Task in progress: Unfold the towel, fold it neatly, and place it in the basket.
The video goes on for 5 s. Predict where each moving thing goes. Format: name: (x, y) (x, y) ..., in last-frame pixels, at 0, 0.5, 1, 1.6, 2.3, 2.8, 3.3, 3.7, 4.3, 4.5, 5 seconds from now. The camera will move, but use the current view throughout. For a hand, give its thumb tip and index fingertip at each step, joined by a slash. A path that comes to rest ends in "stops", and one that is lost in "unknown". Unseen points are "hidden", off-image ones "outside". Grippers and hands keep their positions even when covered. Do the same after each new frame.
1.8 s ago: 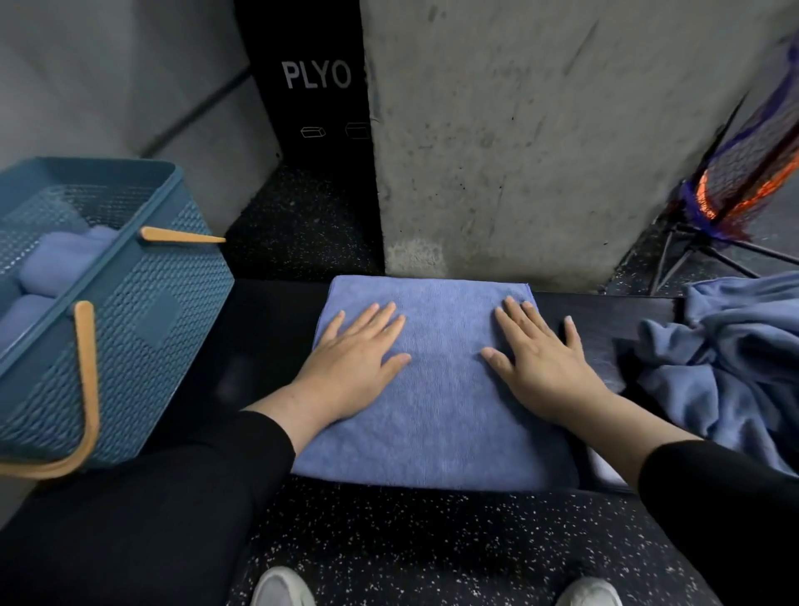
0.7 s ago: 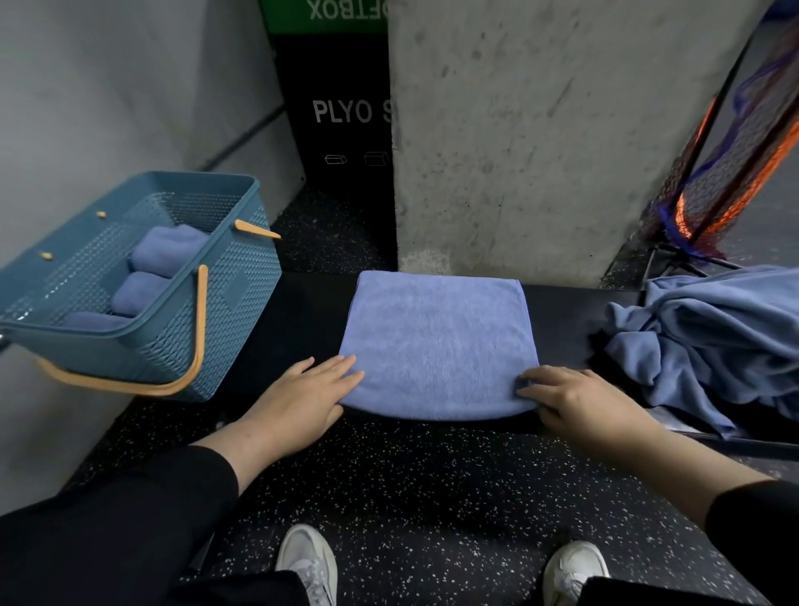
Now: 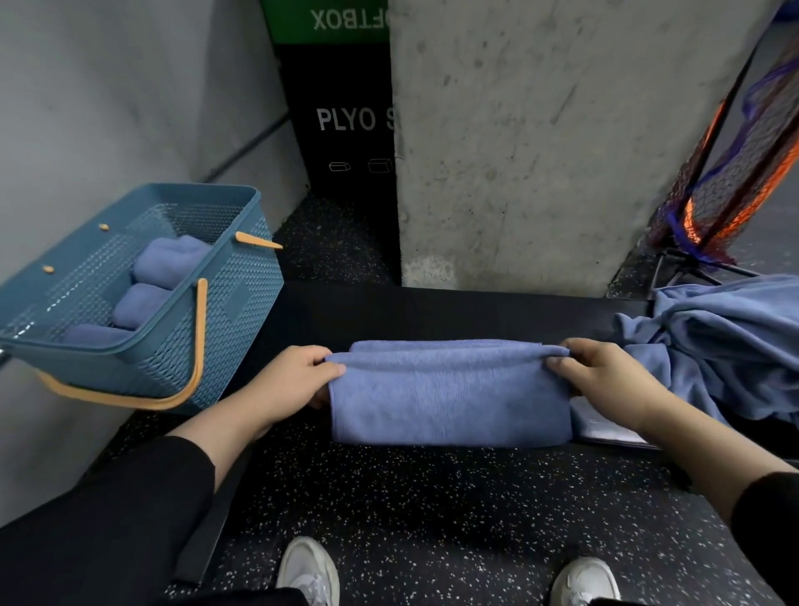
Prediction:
blue towel: (449, 394) (449, 383) (445, 381) (434, 357) (443, 359) (449, 360) (456, 374) (464, 368) stops
left hand: (340, 367)/(325, 382) (362, 337)/(350, 337) (412, 373)/(420, 345) (379, 356)/(380, 339) (390, 417)/(401, 378) (404, 357)/(390, 368) (430, 366)/(428, 333) (426, 322)/(425, 293) (431, 371)/(433, 338) (432, 390)/(436, 355) (434, 375)/(431, 361)
right hand: (550, 358)/(557, 377) (532, 340)/(542, 343) (467, 386)/(460, 360) (480, 371)/(472, 349) (456, 454)/(435, 411) (482, 353)/(504, 379) (484, 355)/(483, 363) (499, 336)/(527, 302) (485, 383)/(480, 354) (477, 434)/(479, 392) (484, 389)/(492, 365)

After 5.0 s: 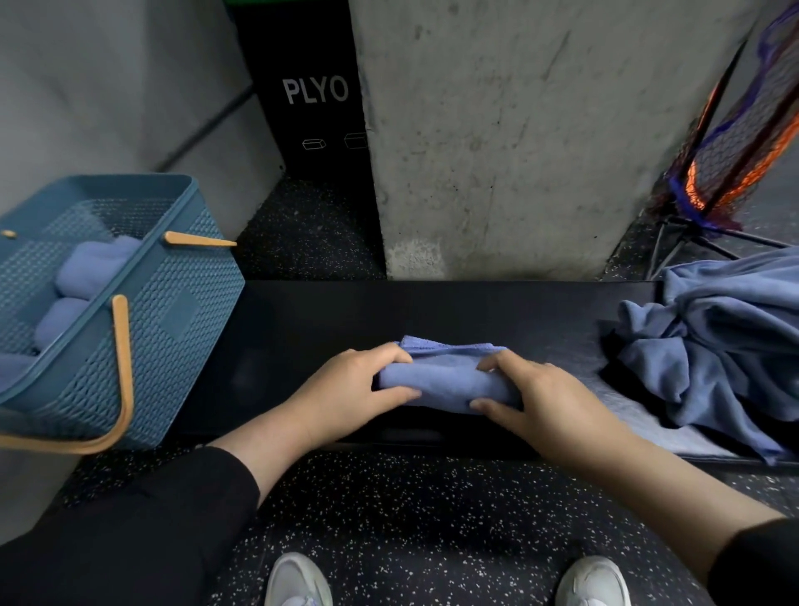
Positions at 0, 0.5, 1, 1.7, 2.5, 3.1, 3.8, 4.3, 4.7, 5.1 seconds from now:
blue towel: (449, 377) (443, 370) (441, 378) (434, 390) (126, 349) outside (23, 329) stops
left hand: (414, 390)/(410, 372) (423, 354)/(432, 331) (433, 377)/(430, 331) (428, 395)/(414, 372) (95, 273)/(65, 221) outside outside (247, 254)/(258, 222) (562, 333)/(550, 312) (602, 328)/(588, 313)
right hand: (472, 405)/(481, 374) (473, 355)/(462, 349) (454, 378)/(456, 337) (445, 400)/(431, 360) (144, 336)/(120, 318) outside/(48, 269) outside (380, 316)/(384, 294) (658, 379)/(658, 356) (794, 314)/outside

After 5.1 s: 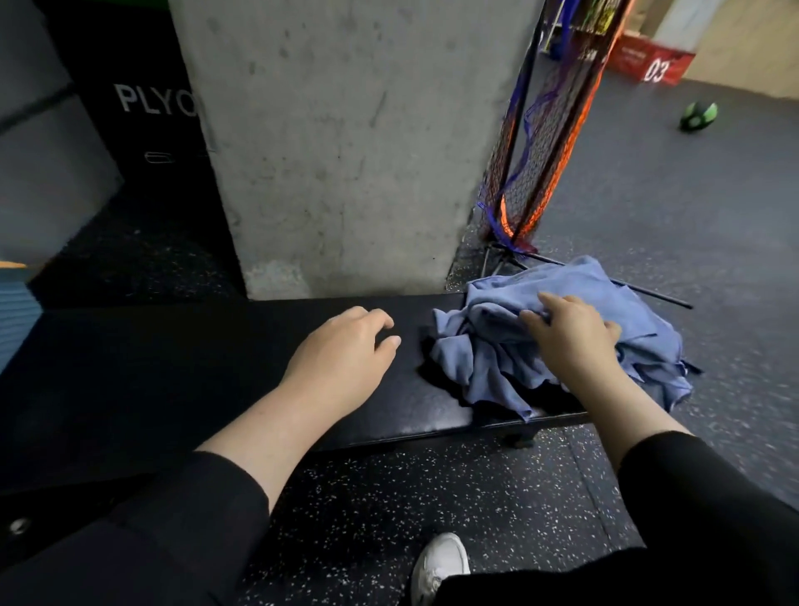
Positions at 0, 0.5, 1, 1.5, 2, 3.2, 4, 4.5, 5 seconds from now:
blue towel with Yoga Fitness logo: (524, 319) (524, 323) (438, 279) (287, 337) (258, 327) (245, 365) (166, 367) (61, 368) outside
left hand: (394, 330)/(390, 319) (369, 327)/(367, 317) (359, 293)/(345, 242) (219, 266)/(247, 281) (124, 233)/(159, 245) (249, 265)/(251, 248) (163, 223)/(188, 238) (53, 195)/(70, 236) outside
right hand: (525, 311)/(538, 310) (533, 312)/(529, 313) (456, 213)/(451, 216) (272, 241)/(263, 249) (289, 295)/(302, 313) (266, 260)/(276, 252) (208, 339)/(215, 335) (145, 303)/(167, 280) (184, 364)/(207, 372)

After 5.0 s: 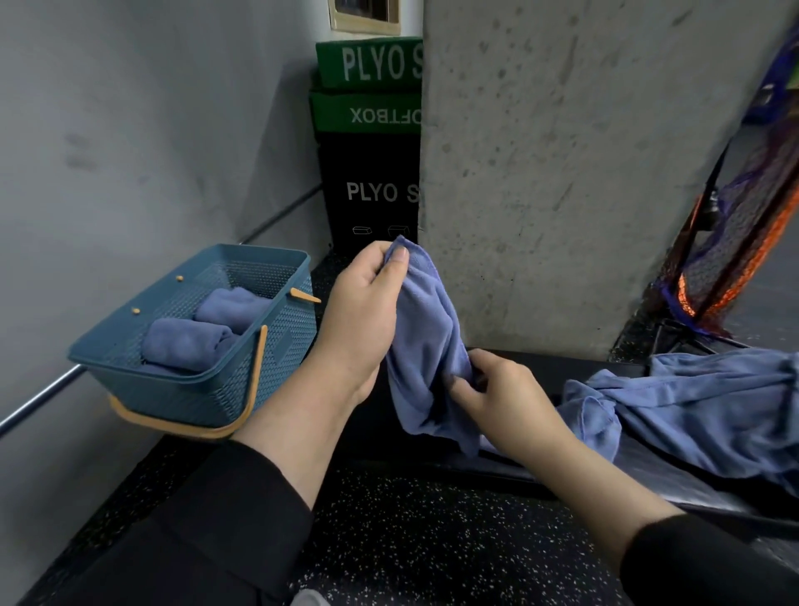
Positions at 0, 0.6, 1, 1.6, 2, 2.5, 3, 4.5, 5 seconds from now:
blue towel with Yoga Fitness logo: (431, 356) (472, 402) (482, 420) (488, 453) (465, 347) (457, 404) (457, 404) (448, 404) (452, 393)
left hand: (401, 249)/(422, 266) (351, 202)/(362, 244) (266, 138)/(284, 192) (328, 211)/(314, 255) (374, 220)/(370, 223) (431, 417)/(426, 380) (421, 380)/(412, 354) (383, 469)/(395, 440) (381, 418)/(389, 426)
right hand: (454, 377)/(467, 385) (583, 284)/(568, 299) (649, 281)/(658, 294) (639, 242)/(621, 252) (540, 239)/(531, 240) (475, 438)/(487, 401) (469, 412)/(481, 385) (523, 468)/(519, 466) (525, 434)/(514, 434)

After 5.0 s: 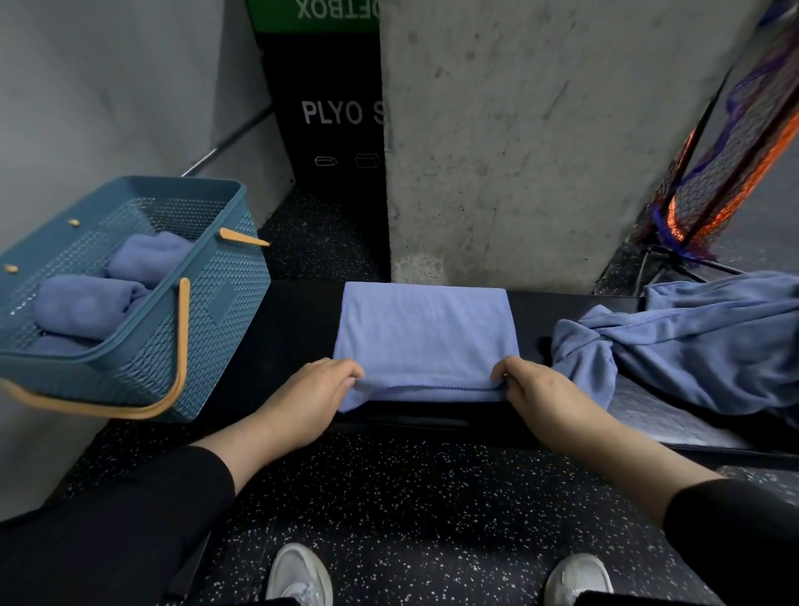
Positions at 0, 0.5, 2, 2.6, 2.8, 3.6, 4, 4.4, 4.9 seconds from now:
blue towel with Yoga Fitness logo: (427, 346) (426, 343) (434, 356) (434, 359) (432, 350) (427, 372) (426, 351) (427, 357) (424, 359)
left hand: (348, 377)/(358, 384) (349, 386)/(349, 385) (356, 315)/(344, 335) (336, 308)/(353, 312) (336, 268)/(350, 279) (348, 344)/(329, 367) (334, 256)/(331, 284) (353, 287)/(338, 306) (355, 288)/(356, 276)
right hand: (512, 384)/(499, 384) (494, 381)/(505, 387) (506, 322)/(520, 345) (510, 313)/(505, 335) (512, 277)/(496, 299) (497, 347)/(511, 377) (516, 267)/(502, 293) (505, 296)/(513, 314) (498, 299)/(505, 291)

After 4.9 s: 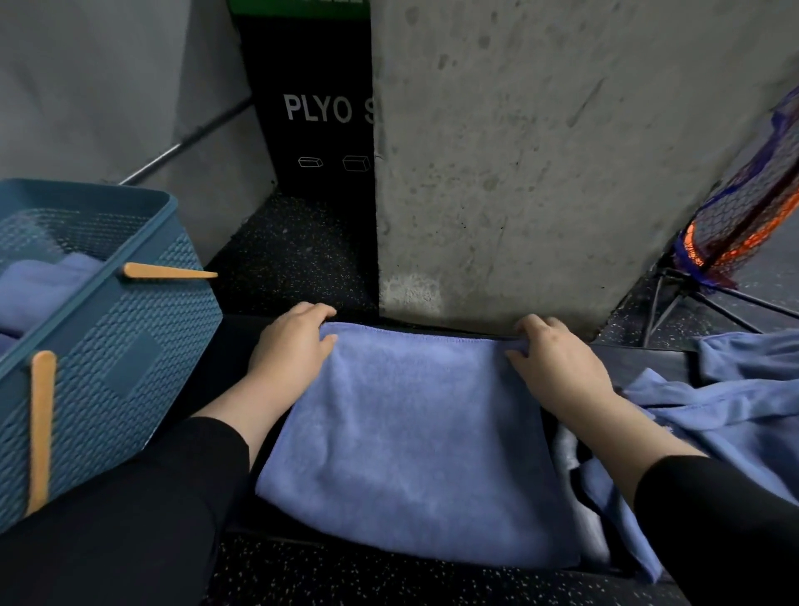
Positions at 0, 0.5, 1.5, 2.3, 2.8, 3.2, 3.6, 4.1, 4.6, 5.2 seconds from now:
blue towel with Yoga Fitness logo: (418, 440) (418, 457) hidden (412, 469) (412, 469) (424, 446) (417, 445) (415, 437) (415, 433) (408, 469)
left hand: (331, 331)/(332, 313) (321, 344)/(323, 348) (140, 281)/(107, 339) (343, 462)/(354, 414) (303, 410)/(290, 394) (307, 451)/(306, 452) (290, 454)/(265, 489) (296, 577)/(312, 501) (272, 518)/(287, 504) (257, 432)/(246, 451)
right hand: (513, 350)/(521, 340) (520, 364)/(519, 359) outside (455, 504)/(458, 428) (449, 458)/(442, 401) (406, 575)/(393, 479) (419, 552)/(392, 476) (467, 581)/(447, 510) (550, 535)/(552, 537) (534, 419)/(533, 437)

